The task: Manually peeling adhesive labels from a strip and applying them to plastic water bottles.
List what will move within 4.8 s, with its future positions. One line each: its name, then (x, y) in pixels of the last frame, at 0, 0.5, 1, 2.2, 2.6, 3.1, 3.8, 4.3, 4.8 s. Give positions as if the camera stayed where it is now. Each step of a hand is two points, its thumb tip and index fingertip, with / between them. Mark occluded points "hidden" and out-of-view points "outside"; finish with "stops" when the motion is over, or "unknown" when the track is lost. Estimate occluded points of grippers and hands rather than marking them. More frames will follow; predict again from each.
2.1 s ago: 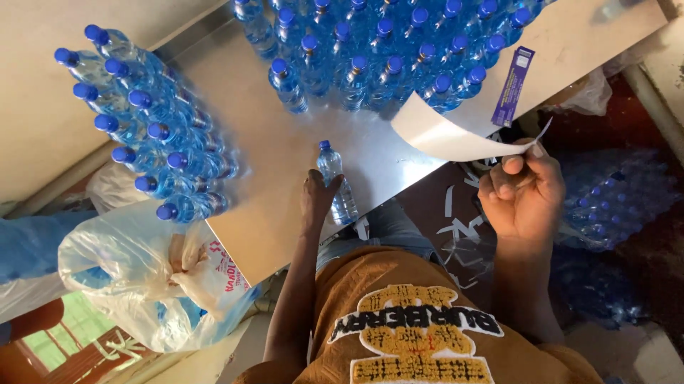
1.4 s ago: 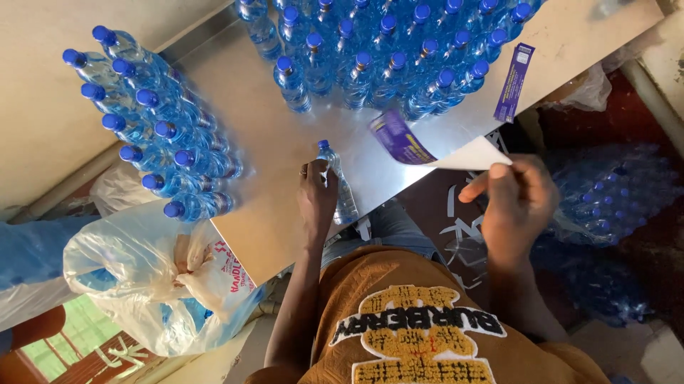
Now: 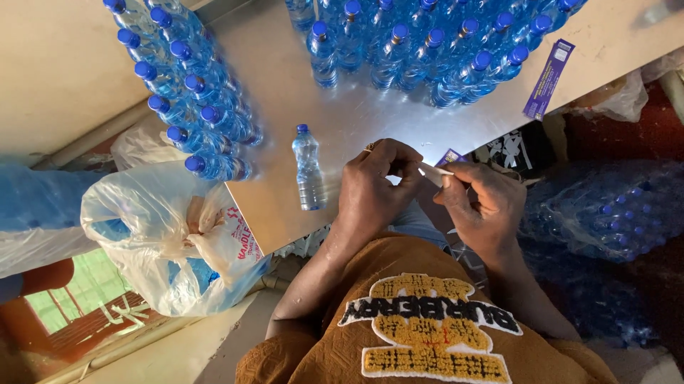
clear water bottle with blue cap: (308, 169) (270, 162) (258, 161) (377, 107) (380, 137) stops
purple adhesive label: (444, 169) (442, 157) hidden (394, 139) (378, 169) (379, 170) (387, 160) (385, 162) (377, 169)
thin white backing strip: hidden (344, 162) (296, 193) stops
left hand: (408, 163)/(417, 161) (298, 169)/(296, 173) (261, 184)/(241, 172) (412, 144)/(406, 123) (372, 160)/(370, 158) (371, 155)/(371, 165) (382, 148)/(381, 157) (379, 153)/(379, 163) (364, 158)/(363, 164)
right hand: (446, 176)/(445, 168) (515, 155)/(501, 160) (607, 133)/(586, 111) (421, 112)/(425, 107) (396, 165)/(399, 151) (403, 169)/(408, 173) (416, 149)/(417, 162) (413, 150)/(415, 162) (399, 155)/(399, 162)

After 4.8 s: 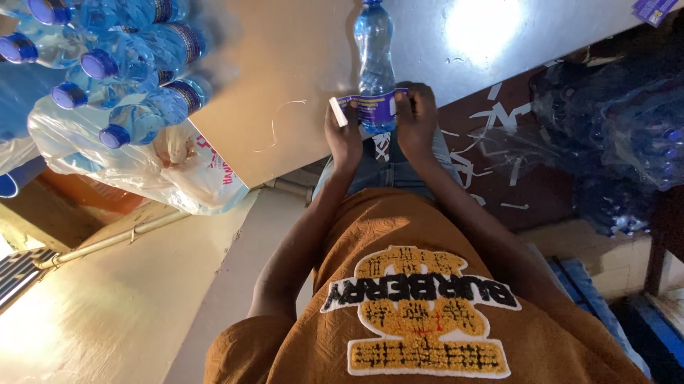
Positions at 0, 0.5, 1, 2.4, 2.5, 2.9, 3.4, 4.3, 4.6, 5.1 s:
clear water bottle with blue cap: (375, 64) (348, 73) (356, 69) (330, 116) (298, 134) (190, 77) (200, 83) stops
purple adhesive label: (372, 109) (347, 109) (342, 110) (332, 136) hidden hidden hidden (231, 84) stops
thin white backing strip: (273, 124) (273, 124) (273, 124) (273, 124) (273, 124) (273, 124) (276, 150) hidden hidden hidden
purple adhesive label: hidden hidden hidden hidden hidden hidden hidden outside outside (475, 135)
left hand: (353, 96)/(354, 101) (369, 134)/(356, 114) (324, 105)/(320, 105) (349, 158)/(305, 125) (335, 140)/(282, 116) (221, 65)/(172, 72) (319, 165)/(320, 151) (321, 170)/(324, 157) (391, 146)/(393, 120) (497, 129)/(506, 96)
right hand: (406, 88)/(405, 95) (368, 87)/(362, 91) (347, 54)/(350, 48) (345, 118)/(342, 57) (287, 165)/(295, 92) (286, 128)/(263, 96) (323, 171)/(325, 167) (656, 14)/(659, 5) (648, 55)/(650, 51) (454, 170)/(439, 177)

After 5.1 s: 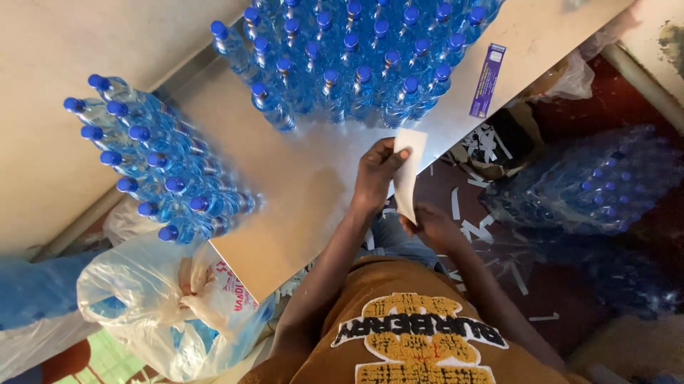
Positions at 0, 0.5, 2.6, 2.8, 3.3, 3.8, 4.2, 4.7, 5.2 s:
clear water bottle with blue cap: (333, 100) (333, 100) (333, 100) (334, 101) (334, 103) (343, 150) (349, 171) stops
purple adhesive label: (407, 173) (385, 180) (324, 145) (349, 135) (412, 171) (408, 168) (352, 192) (356, 199) (356, 199)
left hand: (406, 150)/(407, 141) (370, 168)/(371, 164) (316, 160)/(317, 159) (375, 190)/(375, 185) (347, 120)/(312, 95) (355, 151)/(343, 151) (370, 203)/(350, 206) (347, 196)/(343, 195) (349, 193)/(345, 196)
right hand: (413, 212)/(405, 219) (407, 162)/(402, 162) (453, 217)/(456, 216) (417, 191)/(406, 186) (448, 192)/(452, 180) (453, 172)/(452, 171) (388, 178)/(392, 187) (386, 184)/(391, 193) (383, 183)/(388, 194)

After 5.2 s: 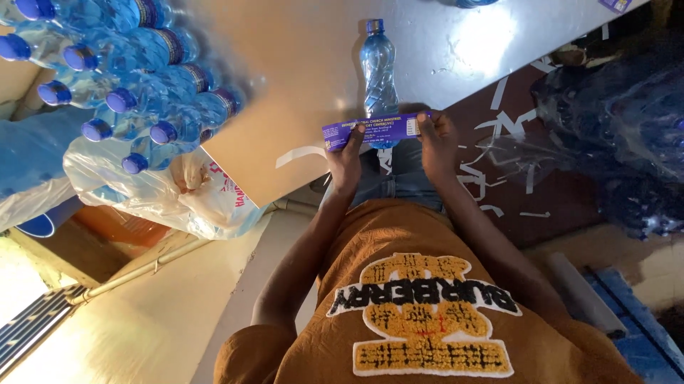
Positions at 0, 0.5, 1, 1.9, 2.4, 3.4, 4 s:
clear water bottle with blue cap: (378, 80) (378, 80) (378, 80) (357, 95) (358, 107) (429, 127) (443, 141)
purple adhesive label: (376, 130) (376, 129) (375, 128) (352, 131) (342, 137) (383, 178) (379, 192)
left hand: (368, 123)/(361, 126) (366, 120)/(359, 120) (365, 117)/(356, 117) (347, 127)/(350, 126) (337, 132)/(342, 131) (414, 190)/(377, 173) (401, 211)/(379, 178)
right hand: (419, 111)/(421, 125) (419, 110)/(419, 124) (421, 111)/(420, 126) (382, 106)/(379, 110) (358, 108)/(355, 95) (513, 71)/(426, 75) (517, 91)/(438, 98)

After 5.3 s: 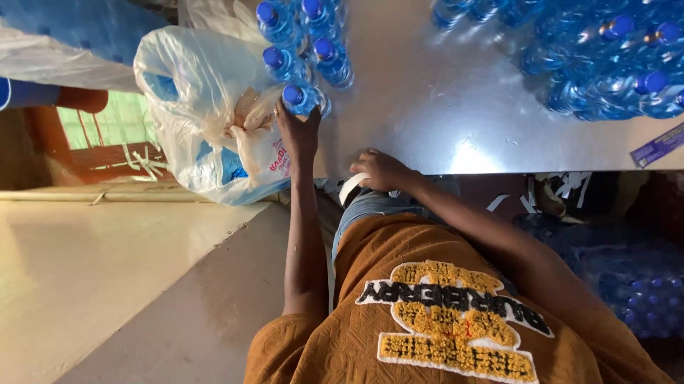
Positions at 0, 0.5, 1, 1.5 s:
curved white backing strip: (352, 186) (330, 190) hidden hidden
left hand: (318, 108)/(287, 92) (320, 107)/(270, 74) (317, 112)/(277, 71) (312, 107)/(269, 69)
right hand: (361, 185)/(355, 175) (338, 90)/(354, 51) (314, 86)/(338, 54) (343, 101)/(358, 70)

